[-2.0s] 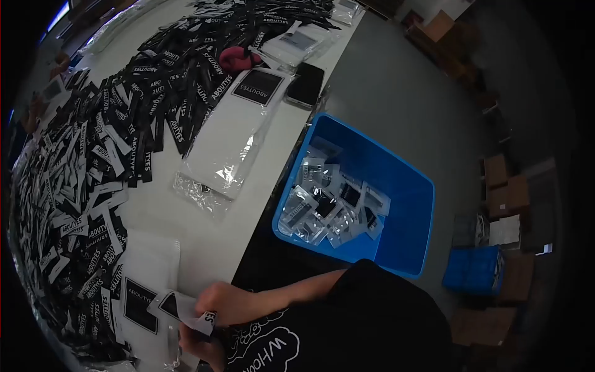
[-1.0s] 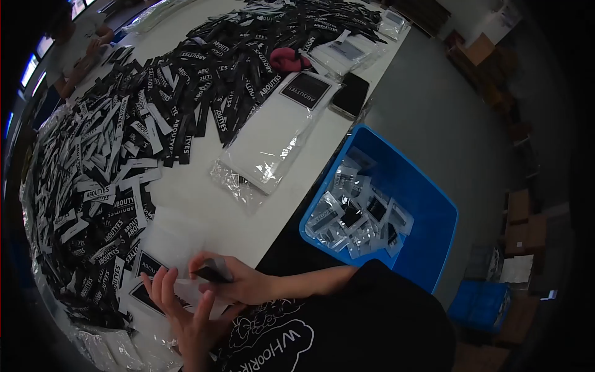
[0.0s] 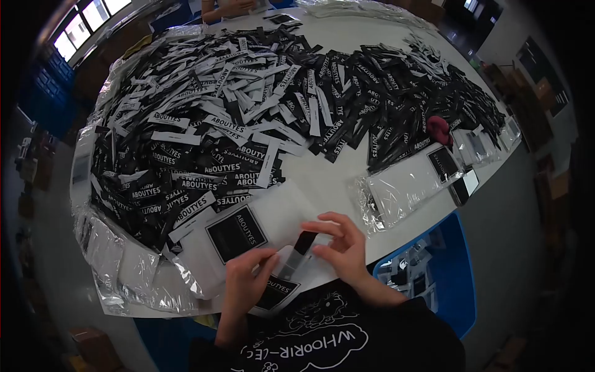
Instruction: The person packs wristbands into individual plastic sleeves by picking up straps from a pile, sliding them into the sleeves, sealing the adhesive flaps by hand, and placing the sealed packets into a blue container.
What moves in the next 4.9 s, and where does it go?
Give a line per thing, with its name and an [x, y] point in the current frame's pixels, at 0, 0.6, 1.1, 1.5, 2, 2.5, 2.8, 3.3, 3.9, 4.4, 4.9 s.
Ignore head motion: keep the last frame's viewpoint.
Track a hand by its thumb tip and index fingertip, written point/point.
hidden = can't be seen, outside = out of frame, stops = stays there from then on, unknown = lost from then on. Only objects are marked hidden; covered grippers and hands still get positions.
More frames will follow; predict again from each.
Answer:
frosted plastic sleeve with black label: [284, 281] [282, 283] [283, 290] [290, 288] [289, 281] [335, 279] [396, 262] hidden hidden hidden hidden
black and white ABOUTYES wristband pair: [299, 251] [286, 274] hidden hidden hidden hidden [396, 267] hidden hidden hidden hidden
left hand: [275, 258]/[274, 252] [272, 265]/[270, 262] [277, 271]/[275, 266] [288, 277]/[287, 271] [277, 273]/[270, 274] [316, 268]/[309, 263] [354, 346]/[366, 332] [406, 360]/[416, 349] [298, 319]/[307, 308] [269, 262]/[257, 247] [255, 261]/[249, 249]
right hand: [316, 243]/[316, 223] [304, 262]/[294, 259] [301, 274]/[294, 268] [296, 282]/[293, 274] [290, 278]/[287, 275] [344, 264]/[339, 262] [405, 249]/[401, 245] [401, 254]/[405, 252] [206, 220]/[196, 211] [201, 207]/[187, 201] [158, 192]/[164, 188]

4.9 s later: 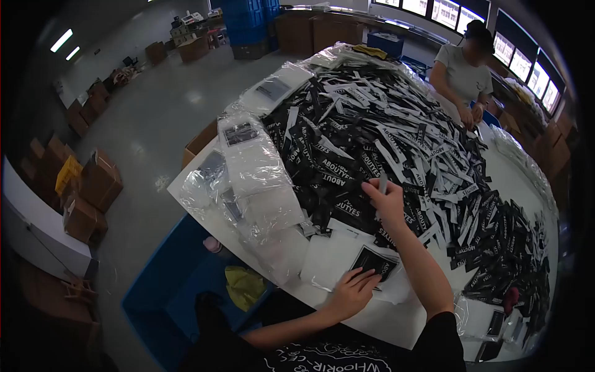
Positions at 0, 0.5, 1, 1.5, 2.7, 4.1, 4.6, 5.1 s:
frosted plastic sleeve with black label: [379, 268] [384, 265] [384, 270] [377, 279] [377, 260] [369, 313] [375, 314] [396, 312]
black and white ABOUTYES wristband pair: [382, 189] [425, 320] [394, 331] [400, 305] [443, 300] hidden hidden hidden
left hand: [369, 290]/[377, 279] [376, 284]/[381, 274] [372, 287]/[386, 272] [386, 311]/[391, 295] [401, 285]/[407, 234] [402, 311]/[399, 305] [399, 314]/[395, 309] [407, 309]/[402, 303]
right hand: [365, 186]/[367, 187] [422, 308]/[423, 307] [390, 324]/[388, 329] [384, 307]/[386, 311] [437, 294]/[437, 291] [384, 318]/[380, 311] [387, 331]/[380, 323] [409, 315]/[406, 308]

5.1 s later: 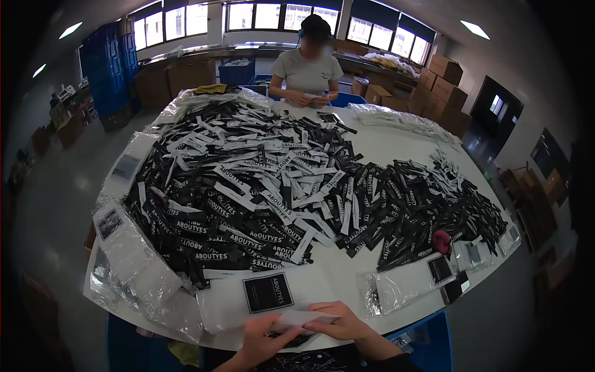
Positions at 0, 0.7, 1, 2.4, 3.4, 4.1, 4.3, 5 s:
frosted plastic sleeve with black label: [297, 328] [331, 334] [407, 337] hidden hidden hidden hidden hidden
black and white ABOUTYES wristband pair: hidden [329, 340] [409, 343] hidden hidden hidden hidden hidden
frosted plastic sleeve with black label: [279, 291] [279, 291] [279, 291] [280, 299] [272, 282] stops
black and white ABOUTYES wristband pair: hidden hidden hidden [350, 251] [344, 304] [343, 305] [343, 304] [361, 310]
left hand: [296, 326]/[291, 322] [324, 327]/[319, 325] [309, 325]/[309, 317] [289, 318]/[285, 309] [388, 365]/[399, 359] outside outside [292, 296]/[282, 277]
right hand: [306, 327]/[303, 322] [336, 323]/[334, 322] [408, 333]/[409, 327] [360, 239]/[352, 239] [332, 297]/[334, 297] [332, 298]/[333, 298] [332, 297]/[333, 297] [349, 300]/[346, 307]

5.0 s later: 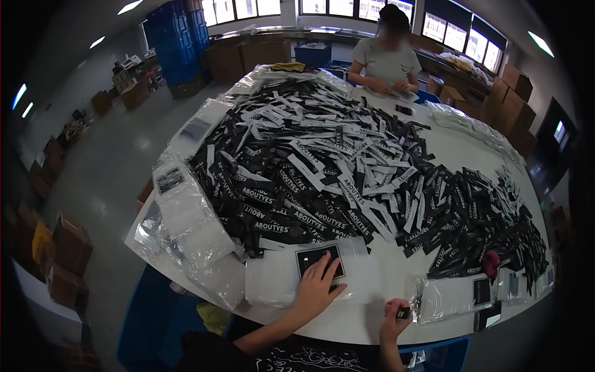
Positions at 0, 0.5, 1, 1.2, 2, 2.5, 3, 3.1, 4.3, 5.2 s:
frosted plastic sleeve with black label: [327, 262] [322, 285] [326, 296] [328, 295] [294, 311] [311, 302] [330, 313] [333, 314] [336, 326] [359, 325]
black and white ABOUTYES wristband pair: [402, 313] [395, 303] [376, 310] [372, 310] [309, 331] [347, 322] [396, 313] [404, 306] hidden [355, 327]
left hand: [342, 283]/[339, 262] [322, 301]/[323, 298] [323, 319]/[327, 314] [320, 320]/[324, 315] [309, 326]/[308, 315] [329, 328]/[334, 304] [343, 330]/[350, 292] [347, 331]/[355, 289] [334, 320]/[329, 320] [352, 312]/[351, 312]
right hand: [394, 300]/[390, 306] [384, 298]/[380, 306] [360, 313]/[362, 316] [353, 314]/[357, 316] [310, 330]/[314, 314] [336, 319]/[344, 308] [388, 313]/[380, 310] [403, 306]/[388, 300] [341, 326]/[338, 327] [366, 315]/[364, 312]

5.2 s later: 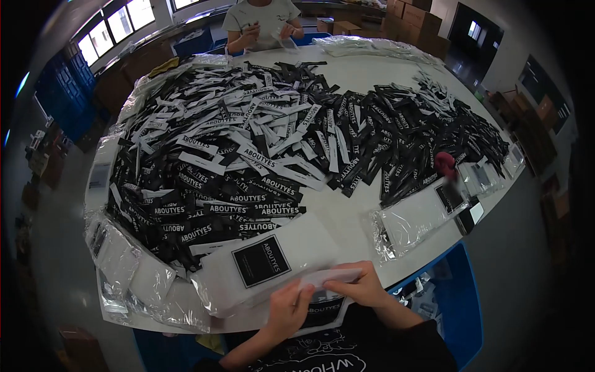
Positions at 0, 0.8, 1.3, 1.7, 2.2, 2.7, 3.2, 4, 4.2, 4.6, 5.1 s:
frosted plastic sleeve with black label: [272, 257] [272, 257] [267, 262] [265, 264] [274, 272] [266, 287] [267, 280] [270, 310] [274, 309] [282, 312] [280, 309]
black and white ABOUTYES wristband pair: hidden [284, 175] [360, 218] [364, 267] [364, 276] [316, 291] [318, 285] [362, 262] [328, 275] [326, 283] [295, 293]
left hand: [310, 287]/[311, 285] [296, 283]/[283, 264] [285, 280]/[278, 263] [273, 275]/[269, 264] [285, 296]/[283, 277] [288, 302]/[277, 288] [279, 303]/[271, 296] [309, 309]/[293, 281] [315, 311]/[299, 289] [322, 321]/[305, 300] [273, 292]/[273, 292]
right hand: [327, 283]/[323, 280] [279, 193]/[284, 171] [348, 215]/[349, 210] [355, 253]/[350, 255] [351, 270]/[347, 281] [288, 304]/[295, 299] [299, 291]/[295, 276] [368, 256]/[361, 251] [344, 258]/[332, 263] [331, 269]/[320, 271] [315, 273]/[312, 267]

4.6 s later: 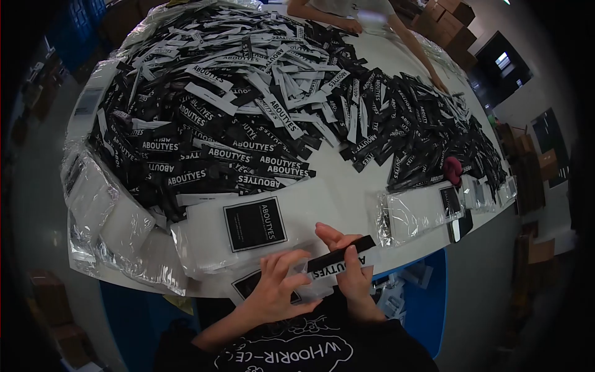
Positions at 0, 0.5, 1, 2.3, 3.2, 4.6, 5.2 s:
black and white ABOUTYES wristband pair: [337, 261] [296, 266] [280, 280] hidden hidden hidden hidden
frosted plastic sleeve with black label: [267, 221] [267, 221] [267, 221] [267, 221] [258, 224] [260, 224] [265, 254]
black and white ABOUTYES wristband pair: hidden hidden hidden hidden [275, 113] [337, 264] [304, 277]
left hand: [318, 301]/[310, 277] [270, 262]/[270, 261] [279, 274]/[272, 268] [294, 251]/[292, 229] [271, 242]/[271, 225] [262, 246]/[261, 226] [289, 280]/[284, 264]
right hand: [344, 247]/[333, 247] [323, 247]/[320, 240] [314, 259]/[301, 256] [387, 294]/[382, 277] [271, 120]/[275, 100] [319, 254]/[319, 262] [282, 283]/[291, 277]

